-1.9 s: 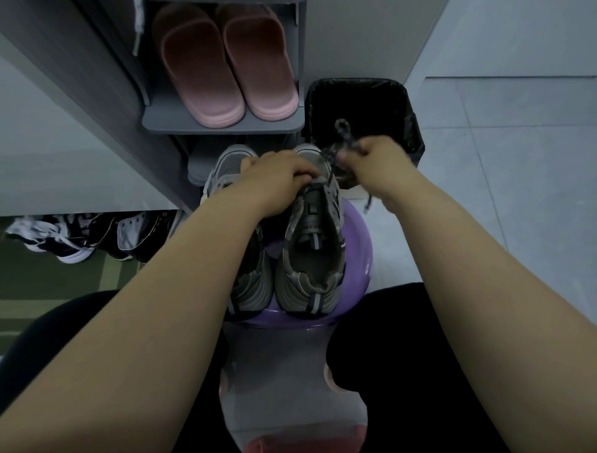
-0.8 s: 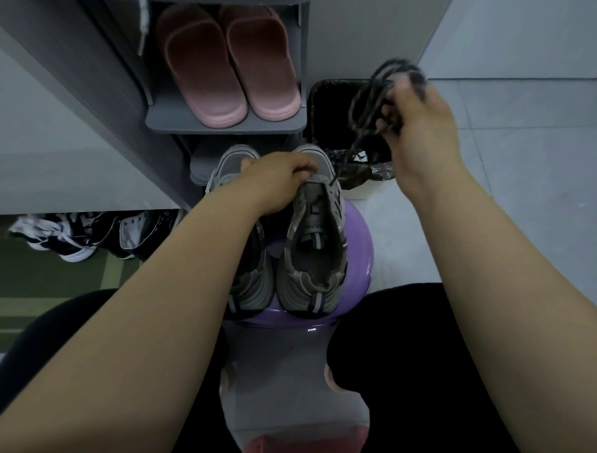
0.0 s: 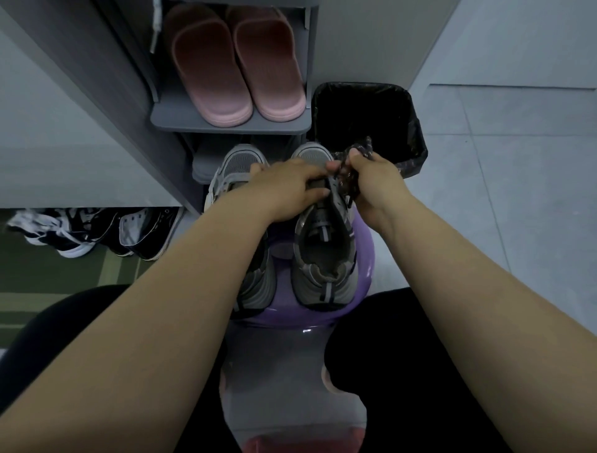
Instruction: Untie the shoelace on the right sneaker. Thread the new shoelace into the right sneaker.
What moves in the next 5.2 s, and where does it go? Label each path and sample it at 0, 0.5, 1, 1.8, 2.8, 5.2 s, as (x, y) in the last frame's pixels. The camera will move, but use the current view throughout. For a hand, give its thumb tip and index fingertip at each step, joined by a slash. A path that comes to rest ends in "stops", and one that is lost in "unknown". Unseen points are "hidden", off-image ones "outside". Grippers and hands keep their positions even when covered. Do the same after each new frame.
dark speckled shoelace: (351, 170) (366, 170) (389, 118) hidden hidden (343, 126)
light gray speckled shoelace: hidden hidden outside outside (180, 24) (314, 229)
left hand: (328, 186)/(332, 165) (330, 178)/(338, 171) (279, 160)/(281, 136) (111, 52)/(123, 50) (225, 48)/(252, 41) outside
right hand: (349, 151)/(344, 158) (364, 144)/(358, 150) (401, 76)/(375, 89) (150, 8)/outside outside/(198, 52) (290, 183)/(339, 193)

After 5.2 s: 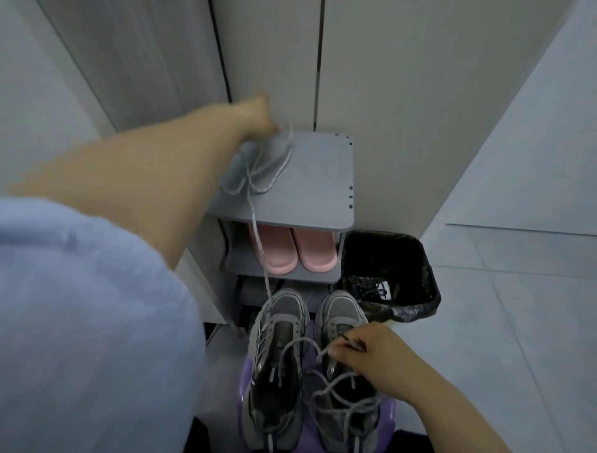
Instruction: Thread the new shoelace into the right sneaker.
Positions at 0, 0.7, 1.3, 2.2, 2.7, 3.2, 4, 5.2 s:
light gray speckled shoelace: (342, 388) (334, 394) (342, 389) (347, 364) (346, 345) (338, 339) (331, 334) (332, 306)
light gray speckled shoelace: (259, 173) (248, 193) (270, 180) (269, 221) stops
left hand: (276, 135)/(269, 113) (267, 260)/(261, 254) (254, 183)/(230, 174) (316, 298)/(320, 307) (323, 306)/(323, 295) (313, 299)/(315, 304) (330, 317)/(329, 313) (335, 317)/(331, 310)
right hand: (325, 344)/(362, 356) (316, 350)/(342, 365) (351, 320)/(339, 329) (368, 298)/(369, 296) (372, 290)/(373, 309) (344, 320)/(347, 331) (344, 330)/(341, 327) (374, 322)/(362, 325)

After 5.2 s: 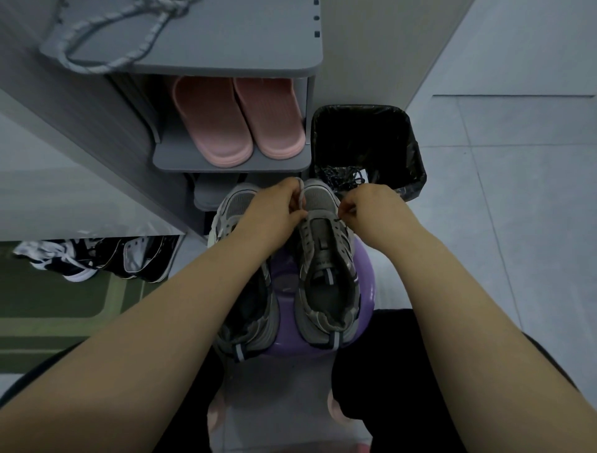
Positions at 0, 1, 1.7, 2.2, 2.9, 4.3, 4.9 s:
gray sneaker: (326, 264) (325, 265) (326, 265) (331, 269) (328, 273) (332, 276) (335, 278)
light gray speckled shoelace: (302, 198) (321, 212) (334, 213) (328, 221) (309, 212) (361, 221) (337, 226)
left hand: (307, 211)/(301, 204) (320, 215)/(313, 215) (311, 214)/(303, 216) (328, 228)/(308, 211) (302, 230)/(307, 214) (312, 209)/(316, 191) (327, 237)/(336, 224)
right hand: (354, 211)/(339, 217) (341, 220)/(341, 219) (344, 221)/(338, 208) (331, 224)/(331, 214) (336, 223)/(330, 218) (370, 184)/(373, 211) (336, 236)/(341, 226)

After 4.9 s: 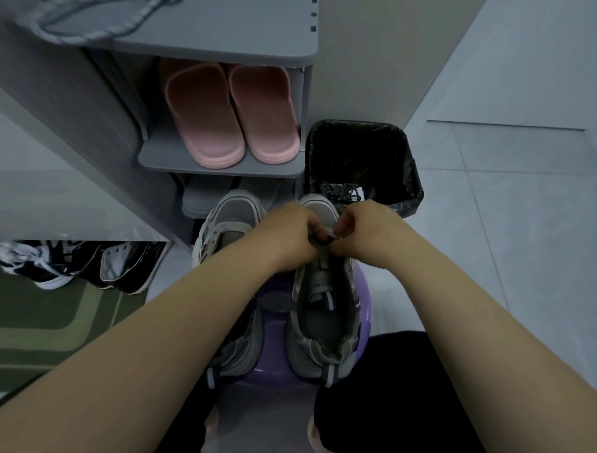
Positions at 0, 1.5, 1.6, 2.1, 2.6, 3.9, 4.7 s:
light gray speckled shoelace: (328, 235) (326, 241) (338, 225) (302, 173) (286, 170) (282, 187) (279, 169)
left hand: (317, 246)/(328, 233) (329, 202)/(321, 145) (329, 203)/(335, 200) (291, 126)/(298, 141) (169, 133)/(167, 153) (247, 181)/(232, 198) (296, 222)/(296, 219)
right hand: (327, 246)/(332, 235) (297, 193)/(296, 195) (301, 181)/(295, 182) (323, 170)/(324, 160) (355, 182)/(360, 214) (331, 195)/(327, 215) (316, 240)/(321, 245)

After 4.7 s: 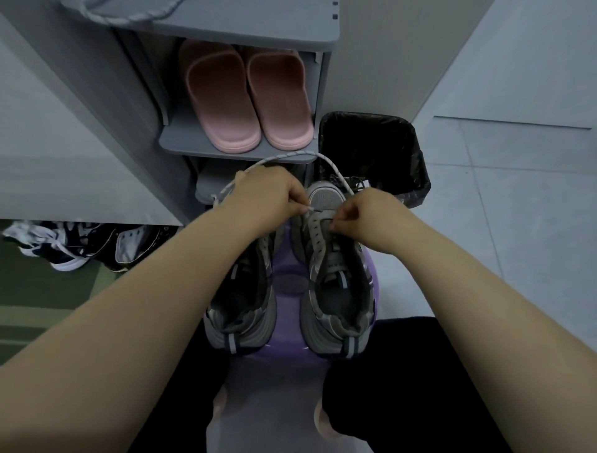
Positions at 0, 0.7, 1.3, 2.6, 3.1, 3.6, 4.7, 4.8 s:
light gray speckled shoelace: (297, 153) (231, 200) (231, 205) (233, 206) (233, 204) (243, 204) stops
left hand: (311, 204)/(311, 202) (312, 213)/(310, 211) (314, 209)/(316, 205) (313, 212)/(319, 209) (326, 227)/(331, 210) (339, 213)/(339, 209) stops
right hand: (330, 223)/(334, 228) (320, 230)/(321, 224) (319, 231)/(320, 224) (320, 229)/(320, 224) (331, 223)/(333, 232) (339, 247)/(339, 224) (344, 195)/(350, 193) (352, 190)/(360, 184)

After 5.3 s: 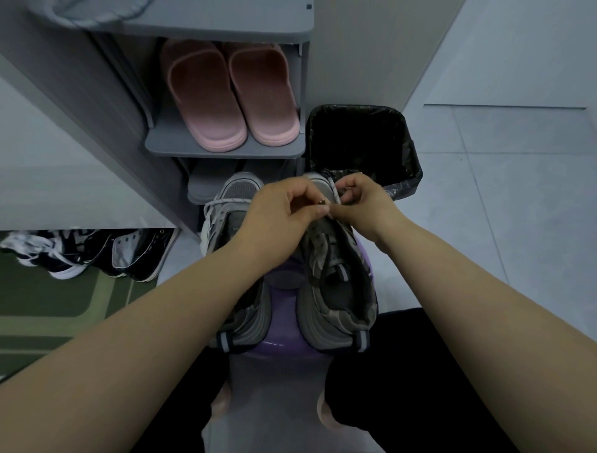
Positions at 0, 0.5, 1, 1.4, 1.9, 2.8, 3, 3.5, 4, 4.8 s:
gray sneaker: (335, 263) (330, 269) (330, 268) (333, 274) (326, 270) (318, 262) (318, 263) (327, 274) stops
light gray speckled shoelace: (229, 201) (253, 206) (280, 185) (262, 202) (292, 209) (307, 176) (307, 186) (302, 205) (294, 202) (304, 203)
left hand: (323, 208)/(326, 208) (332, 229)/(328, 231) (330, 223)/(330, 226) (335, 226)/(334, 236) (297, 221)/(281, 246) (300, 153)/(297, 177) (309, 197)/(296, 214) (329, 287)/(301, 289) (296, 161)/(316, 212) (328, 249)/(304, 252)
right hand: (319, 206)/(331, 188) (315, 187)/(312, 187) (327, 213)/(324, 213) (329, 219)/(326, 220) (326, 222)/(333, 218) (330, 178)/(332, 198) (329, 220)/(353, 213) (318, 223)/(327, 207) (321, 226)/(340, 218) (318, 222)/(314, 209)

